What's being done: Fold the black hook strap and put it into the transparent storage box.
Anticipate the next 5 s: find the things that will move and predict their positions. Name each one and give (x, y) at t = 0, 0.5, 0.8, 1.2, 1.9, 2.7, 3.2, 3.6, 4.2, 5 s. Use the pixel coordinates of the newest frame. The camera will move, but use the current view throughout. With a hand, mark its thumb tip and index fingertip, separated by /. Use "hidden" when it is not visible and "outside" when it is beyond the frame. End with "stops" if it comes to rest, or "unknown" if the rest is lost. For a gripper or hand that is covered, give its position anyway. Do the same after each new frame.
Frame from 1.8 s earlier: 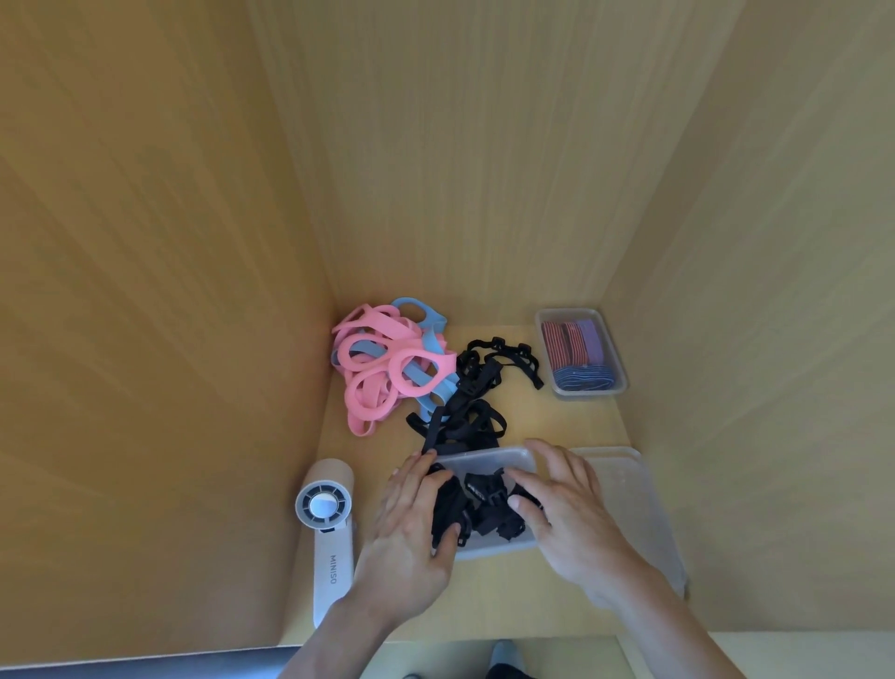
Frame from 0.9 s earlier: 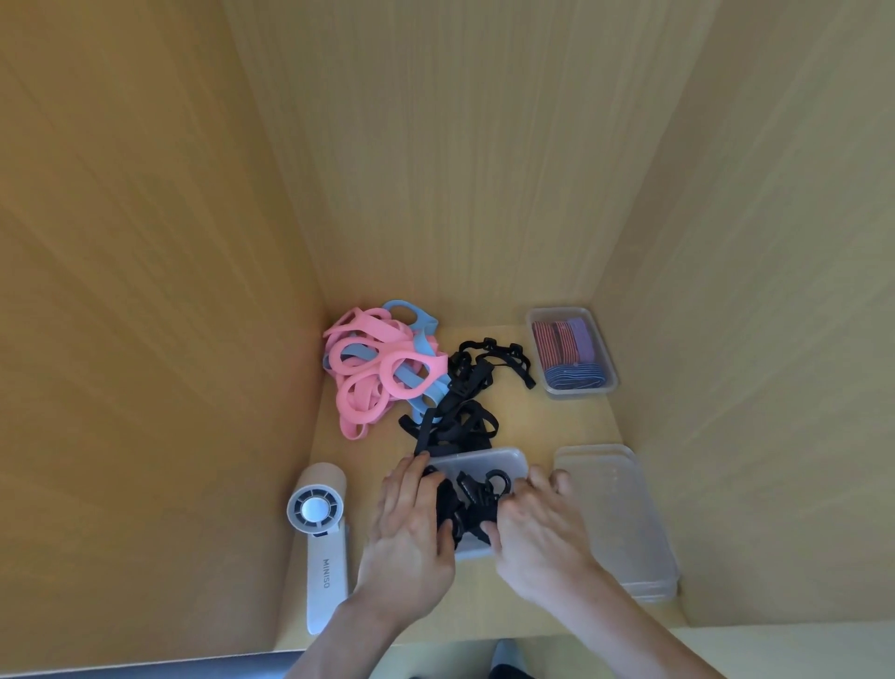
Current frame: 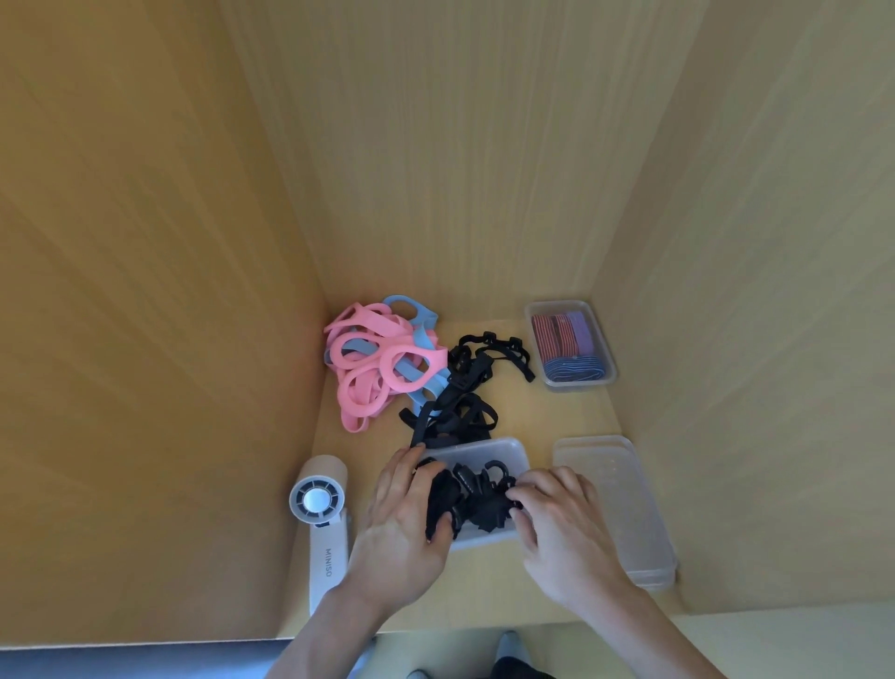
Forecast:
transparent box lid: (620, 504) (620, 504) (620, 504) (620, 504) (620, 504) (624, 491) (620, 463) (589, 486) (578, 470) (453, 507)
left hand: (443, 515)/(444, 463) (431, 521)/(434, 471) (426, 533)/(431, 476) (424, 528)/(428, 474) (451, 528)/(422, 455) (458, 540)/(432, 455) (419, 502)/(421, 451) (474, 516)/(490, 479) (498, 511)/(506, 461) (428, 538)/(413, 503)
right hand: (519, 515)/(511, 504) (532, 507)/(519, 494) (500, 520)/(519, 539) (508, 492)/(502, 499) (595, 486)/(594, 485) (574, 506)/(578, 511) (627, 486)/(632, 495) (597, 507)/(604, 522) (626, 487)/(630, 503) (533, 475)/(536, 468)

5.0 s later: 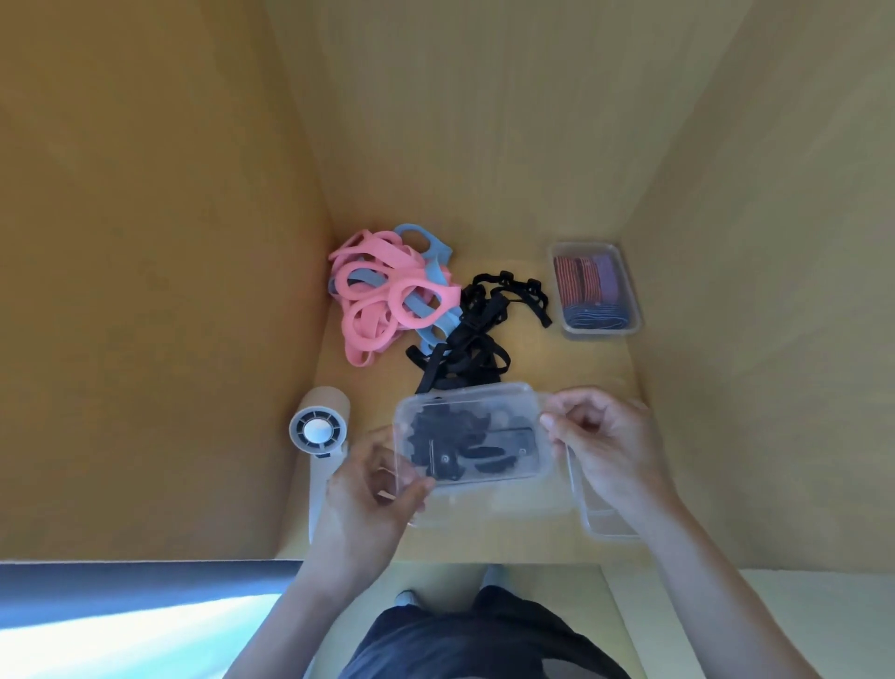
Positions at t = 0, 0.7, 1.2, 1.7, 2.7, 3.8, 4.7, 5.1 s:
transparent storage box: (473, 442) (473, 442) (473, 442) (484, 437) (474, 441) (466, 473) (471, 452) (474, 449)
transparent box lid: (470, 445) (476, 434) (471, 433) (486, 430) (475, 435) (466, 470) (472, 448) (476, 444)
folded black strap bundle: (468, 442) (468, 442) (468, 442) (468, 442) (468, 442) (455, 471) (464, 449) (468, 447)
left hand: (430, 477)/(416, 442) (402, 446)/(398, 404) (397, 455)/(401, 393) (440, 447)/(427, 397) (471, 434)/(446, 380) (462, 514)/(422, 394) (467, 478)/(433, 380) (462, 473)/(432, 384)
right hand: (544, 421)/(548, 415) (522, 389)/(524, 377) (520, 391)/(521, 376) (527, 399)/(512, 375) (485, 408)/(491, 375) (454, 509)/(469, 434) (462, 483)/(472, 408) (464, 480)/(477, 406)

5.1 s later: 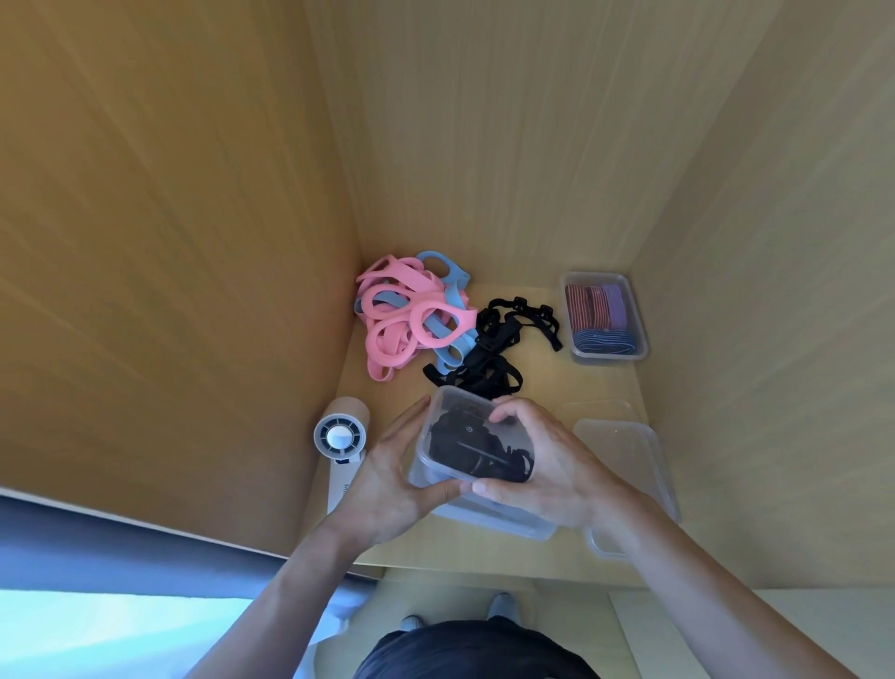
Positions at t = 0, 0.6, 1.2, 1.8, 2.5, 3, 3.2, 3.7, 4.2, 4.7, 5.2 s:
transparent storage box: (485, 448) (494, 431) (478, 397) (484, 386) (523, 364) (623, 284) (626, 285) (623, 287) (625, 280) (641, 272) (641, 272)
transparent box lid: (487, 438) (495, 412) (481, 361) (493, 346) (538, 317) (640, 258) (638, 262) (628, 277) (629, 272) (647, 264) (647, 264)
folded black strap bundle: (480, 447) (488, 431) (489, 400) (494, 393) (523, 370) (618, 287) (618, 288) (615, 289) (616, 283) stops
stack of empty transparent boxes: (487, 512) (491, 471) stops
left hand: (474, 479)/(449, 396) (479, 446)/(446, 372) (448, 390)/(432, 375) (451, 376)/(435, 370) (434, 353)/(445, 351) (431, 415)/(442, 382) (424, 427)/(442, 397) (455, 440)/(476, 412) (449, 451)/(467, 406) (435, 460)/(450, 418) (431, 432)/(444, 399)
right hand: (475, 485)/(489, 418) (481, 447)/(492, 409) (505, 455)/(514, 370) (512, 440)/(522, 370) (552, 424)/(562, 358) (611, 343)/(627, 296) (619, 342)/(626, 295) (621, 368)/(620, 321) (608, 369)/(624, 315) (526, 391)/(511, 369) (490, 399)/(478, 397)

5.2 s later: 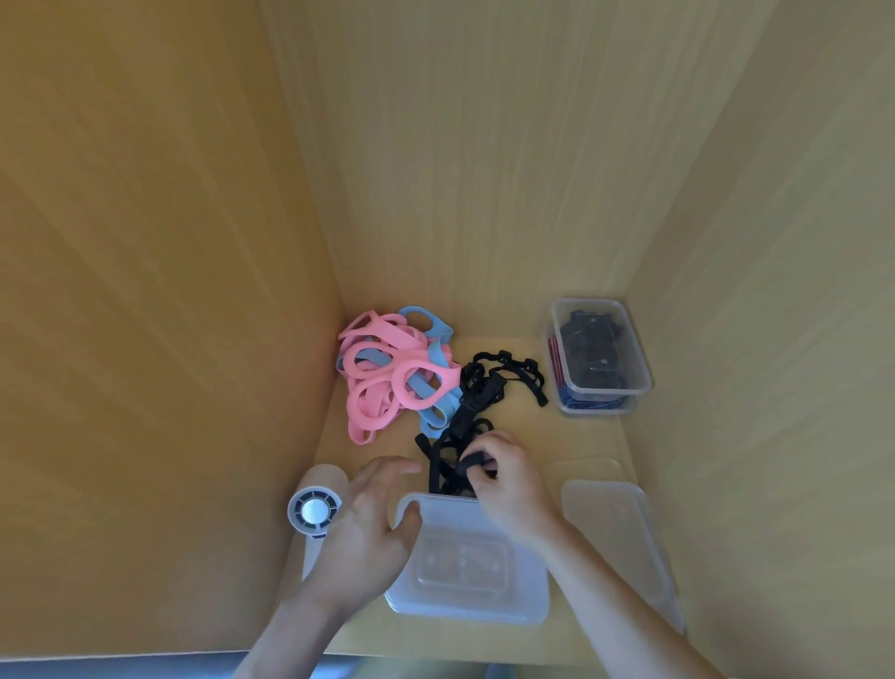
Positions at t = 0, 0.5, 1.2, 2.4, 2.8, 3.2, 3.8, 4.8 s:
black hook strap with buckles: (459, 459) (500, 411) (543, 342) (579, 353) (592, 301) (564, 319) (555, 314) (588, 156)
left hand: (411, 506)/(424, 471) (451, 468)/(443, 422) (460, 362)/(471, 380) (537, 251)/(546, 250) (506, 303)/(503, 262) (481, 197)/(503, 213) (508, 154)/(523, 183) (547, 215)/(550, 266)
right hand: (474, 464)/(461, 463) (521, 357)/(514, 356) (590, 307)/(586, 295) (495, 270)/(479, 299) (555, 232)/(547, 241) (531, 304)/(541, 260) (537, 231)/(549, 199) outside

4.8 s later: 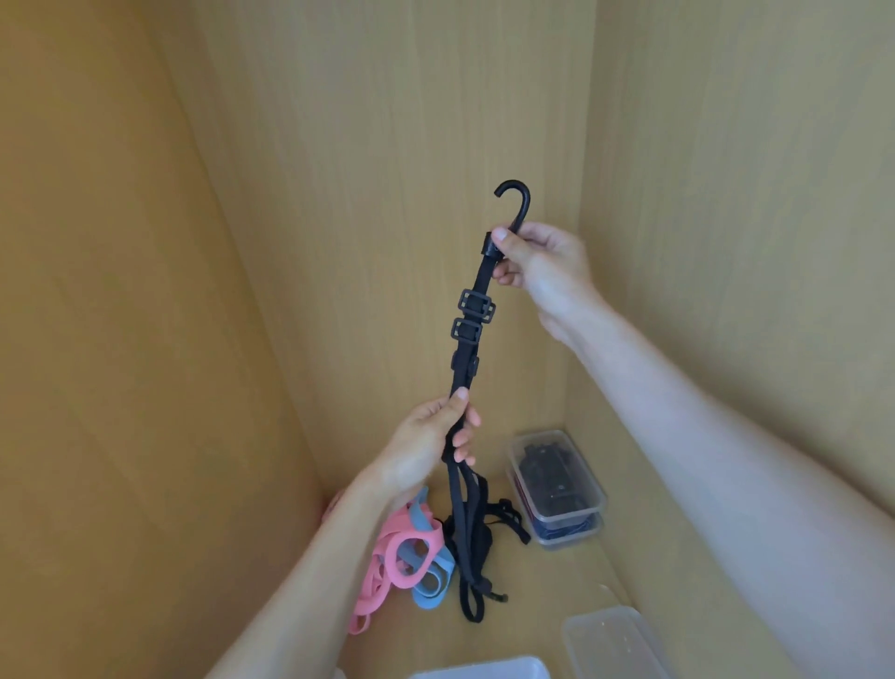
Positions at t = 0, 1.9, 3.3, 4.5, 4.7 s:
black hook strap with buckles: (461, 385) (475, 374) (462, 509) (522, 464) (512, 462)
left hand: (469, 391)/(480, 424) (416, 505)/(425, 510) (439, 382)/(457, 411) (424, 387)/(447, 442) (475, 464)/(468, 468)
right hand: (493, 240)/(493, 248) (565, 185)/(565, 181) (470, 417)/(484, 404) (491, 437)/(486, 433) (488, 432)/(479, 435)

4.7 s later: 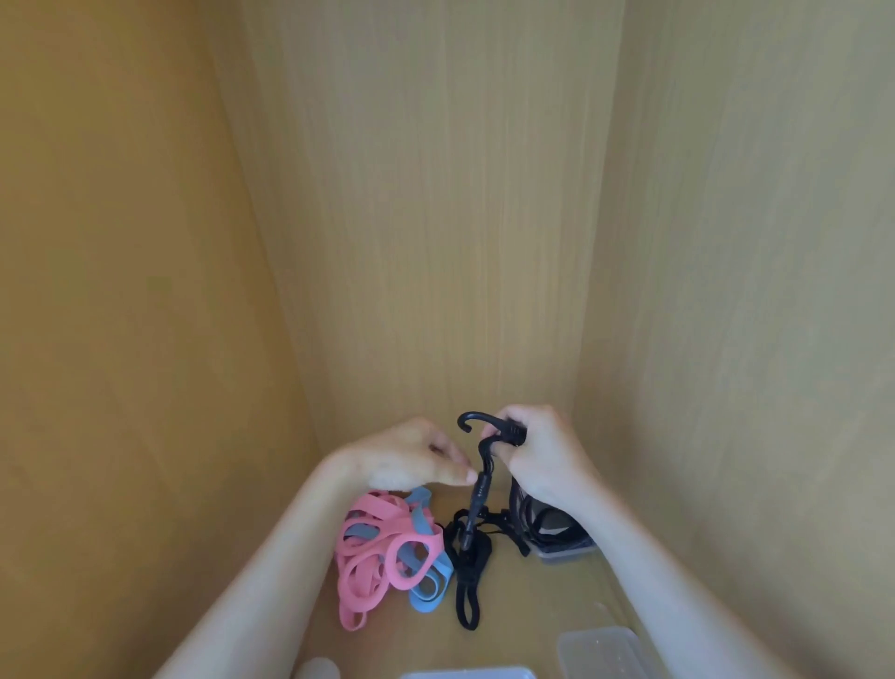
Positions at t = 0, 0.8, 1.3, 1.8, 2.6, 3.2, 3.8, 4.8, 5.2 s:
black hook strap with buckles: (515, 473) (510, 512) (501, 524) (515, 539) (490, 482) (484, 471) (456, 464) (487, 426) (492, 402)
left hand: (478, 472)/(471, 475) (461, 433)/(432, 438) (470, 426)/(462, 442) (489, 473)/(496, 501) (467, 463)/(448, 466) (441, 404)/(445, 416) (416, 361)/(419, 375) (435, 294)/(444, 312) (464, 375)/(447, 394)
right hand: (494, 442)/(485, 444) (487, 473)/(486, 480) (475, 484)/(461, 486) (478, 530)/(462, 526) (494, 491)/(489, 477) (472, 485)/(470, 477) (516, 473)/(499, 470) (453, 416)/(463, 438) (506, 414)/(516, 415)

